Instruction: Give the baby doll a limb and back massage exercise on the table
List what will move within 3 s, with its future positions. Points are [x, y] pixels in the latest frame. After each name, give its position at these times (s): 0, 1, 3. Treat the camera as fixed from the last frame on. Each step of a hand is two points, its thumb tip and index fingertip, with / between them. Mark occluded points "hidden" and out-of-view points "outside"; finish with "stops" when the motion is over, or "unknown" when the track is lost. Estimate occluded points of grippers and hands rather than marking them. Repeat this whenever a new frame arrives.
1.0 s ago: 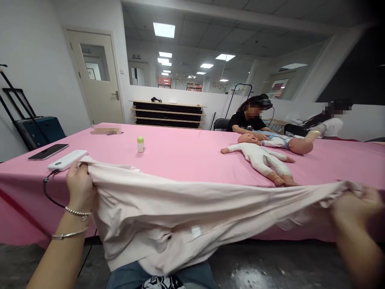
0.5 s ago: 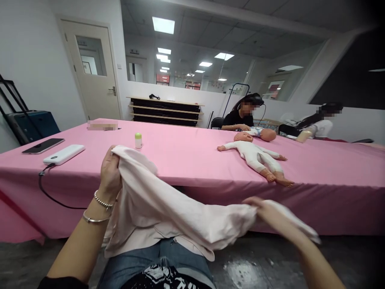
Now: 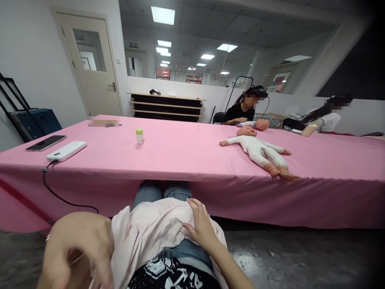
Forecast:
pale pink cloth: [159, 229] [166, 243] [171, 214]
left hand: [62, 285]/[107, 266] [132, 237]/[132, 220] [178, 171]/[186, 172]
right hand: [186, 221]/[186, 200] [211, 270]/[205, 244] unknown

